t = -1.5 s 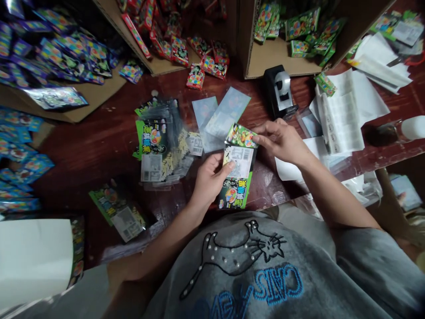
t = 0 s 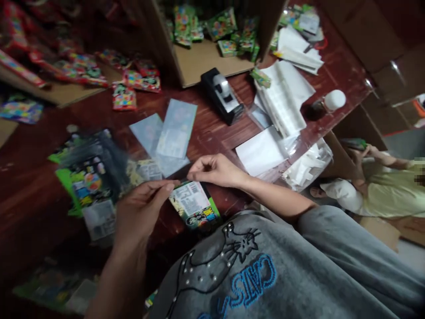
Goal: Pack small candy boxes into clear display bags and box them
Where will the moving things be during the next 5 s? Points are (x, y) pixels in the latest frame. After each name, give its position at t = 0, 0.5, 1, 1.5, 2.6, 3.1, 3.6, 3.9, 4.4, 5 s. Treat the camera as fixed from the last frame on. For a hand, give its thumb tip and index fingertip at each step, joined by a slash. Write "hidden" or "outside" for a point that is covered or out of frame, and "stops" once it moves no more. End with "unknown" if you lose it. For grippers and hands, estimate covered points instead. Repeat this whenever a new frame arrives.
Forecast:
green and black display bag: (194, 206) (213, 193) (214, 203) (214, 203) (193, 212) (183, 222) (183, 197) (200, 204) (200, 220) (197, 212)
white label sheet: (262, 152) (259, 151) (239, 165) (243, 166) (237, 162) stops
blue candy packet: hidden hidden hidden hidden hidden hidden (188, 147) (192, 159) hidden hidden
left hand: (172, 185)/(171, 183) (201, 169)/(198, 162) (235, 145)/(229, 131) (234, 146)/(227, 131) (181, 190)/(182, 185) (176, 196)/(159, 190) unknown
right hand: (184, 181)/(190, 179) (279, 152)/(285, 149) (257, 164)/(261, 148) (247, 145)/(247, 142) (185, 190)/(158, 160) (193, 188)/(177, 146) (201, 166)/(221, 122) (202, 170)/(219, 119) (198, 190)/(179, 154) (203, 191)/(194, 156)

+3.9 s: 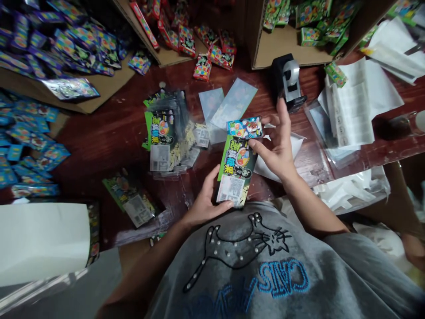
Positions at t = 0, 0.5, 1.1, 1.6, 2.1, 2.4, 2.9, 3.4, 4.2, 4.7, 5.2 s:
green and black display bag: (237, 170) (234, 183) (232, 179) (232, 180) (234, 183) (237, 185) (212, 190) (123, 202) (122, 199) stops
green and black display bag: (161, 140) (161, 140) (161, 140) (161, 140) (161, 140) (161, 140) (161, 140) (165, 142) (192, 161) (199, 164) (203, 182)
left hand: (232, 201)/(220, 165) (233, 187)/(220, 154) (223, 166)/(220, 157) (221, 159)/(221, 160) (226, 167)/(223, 164) (230, 166)/(228, 165) (188, 172)/(190, 171) (101, 166)/(100, 165) (196, 160)/(192, 146) (201, 163)/(203, 149) (210, 183)/(209, 172)
right hand: (249, 141)/(284, 97) (239, 158)/(237, 119) (240, 162)/(245, 128) (237, 160)/(246, 123) (244, 163)/(241, 132) (238, 168)/(241, 162) (201, 172)/(197, 164) (171, 188)/(159, 160) (197, 172)/(186, 146) (202, 150)/(200, 135) (207, 172)/(207, 167)

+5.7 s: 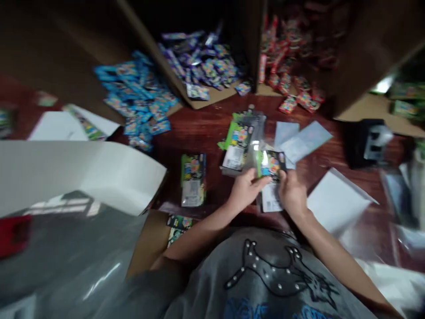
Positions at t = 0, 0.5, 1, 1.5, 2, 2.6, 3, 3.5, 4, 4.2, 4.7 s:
green and black display bag: (272, 179) (261, 179) stops
blue candy packet: hidden hidden (172, 124) (289, 172) (289, 168) (290, 168) (290, 168) (290, 168) (290, 168) (290, 168) (288, 177)
purple candy packet: (198, 91) (198, 91) (211, 97) (302, 173) (307, 175) (310, 168) (310, 168) (310, 168) (310, 168) (310, 168) (296, 177)
red candy packet: (307, 102) (307, 102) (307, 102) (307, 102) (307, 102) (307, 102) (306, 100) (329, 133) (327, 194) (332, 192) (331, 190)
green candy packet: (404, 109) (404, 109) (404, 109) (404, 109) (404, 109) (405, 106) (415, 135) outside (351, 211) (348, 209) (330, 195)
right hand: (279, 174)/(279, 176) (221, 121)/(219, 101) (214, 103)/(207, 88) (313, 168)/(307, 158) (302, 187)/(306, 153) (390, 116)/outside (395, 97)/(398, 107) outside (339, 223)/(353, 181) (335, 214)/(350, 181) (318, 205)/(326, 169)

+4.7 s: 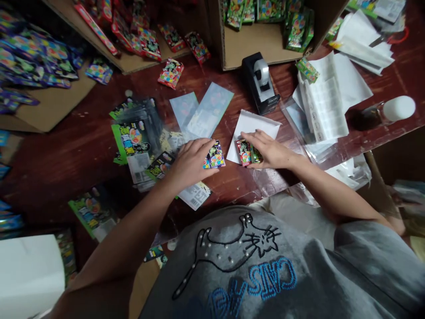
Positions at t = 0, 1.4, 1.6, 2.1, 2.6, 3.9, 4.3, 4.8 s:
green and black display bag: (179, 180) (183, 195) (185, 195) (189, 193) (194, 188) (185, 196) (192, 191) (188, 191)
blue candy packet: (208, 159) (218, 162) (213, 177) (220, 185) hidden hidden hidden hidden
purple candy packet: (216, 155) (232, 165) (227, 177) (223, 178) (218, 179) (220, 186) (220, 182) hidden
red candy packet: (244, 152) hidden hidden (238, 158) (238, 158) (238, 158) (232, 161) (210, 176)
green candy packet: (254, 153) hidden hidden hidden hidden (258, 152) (250, 158) (233, 170)
left hand: (215, 168)/(217, 141) (196, 207)/(184, 177) (202, 202)/(184, 173) (204, 202)/(198, 174) (207, 198)/(199, 170) (230, 195)/(225, 160) (219, 195)/(220, 169) (212, 200)/(199, 167)
right hand: (246, 169)/(238, 132) (226, 175)/(215, 155) (225, 188)/(211, 170) (225, 204)/(204, 166) (227, 196)/(208, 162) (252, 175)/(249, 129) (244, 171)/(236, 148) (225, 188)/(219, 162)

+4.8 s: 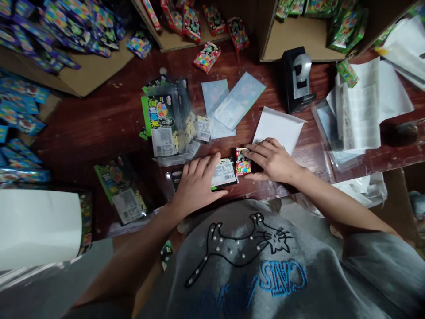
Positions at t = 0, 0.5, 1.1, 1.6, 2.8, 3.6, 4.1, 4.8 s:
green and black display bag: (207, 175) (215, 176) (227, 172) (233, 172) (226, 175) (230, 169) (226, 171) (228, 173)
red candy packet: (243, 161) (243, 171) (255, 162) (257, 144) (233, 145) hidden hidden hidden
green candy packet: (256, 162) (280, 153) (269, 154) (270, 121) (237, 124) (234, 136) hidden hidden
left hand: (227, 188)/(222, 154) (230, 187)/(226, 159) (238, 185)/(228, 153) (239, 160)/(235, 132) (228, 165)/(221, 146) (228, 153)/(218, 133) (215, 146)/(218, 144) (223, 141)/(221, 145)
right hand: (245, 179)/(242, 152) (246, 192)/(234, 165) (268, 171)/(258, 138) (273, 144)/(256, 103) (248, 137)/(254, 129) (240, 146)/(241, 138) (240, 153)/(242, 147) (233, 145)/(240, 147)

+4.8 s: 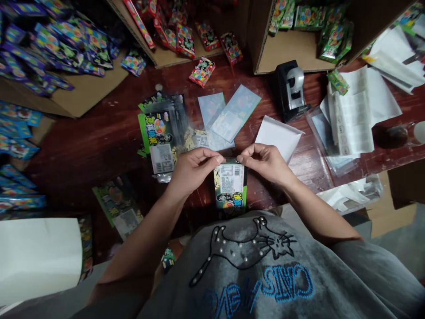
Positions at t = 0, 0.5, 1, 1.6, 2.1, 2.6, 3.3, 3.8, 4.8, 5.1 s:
green and black display bag: (230, 188) (235, 183) (242, 179) (242, 179) (239, 180) (233, 185) (227, 189) (238, 161) (241, 188) (241, 190)
white label sheet: (278, 142) (278, 142) (270, 152) (271, 158) (265, 166) stops
blue candy packet: hidden hidden hidden hidden hidden hidden hidden (258, 117) (251, 142) (244, 157)
left hand: (224, 158)/(222, 160) (231, 161)/(229, 160) (263, 128)/(261, 117) (260, 135)/(262, 119) (237, 153)/(237, 155) (231, 164)/(231, 159) (229, 170)/(217, 162) (226, 186)/(215, 166) (235, 189)/(230, 172) (236, 192)/(231, 180)
right hand: (234, 163)/(241, 161) (257, 156)/(254, 155) (288, 135)/(283, 136) (273, 126)/(272, 130) (260, 149)/(251, 127) (247, 157)/(235, 128) (236, 167)/(230, 132) (264, 151)/(297, 117) (262, 149)/(290, 108) (257, 161)/(268, 120)

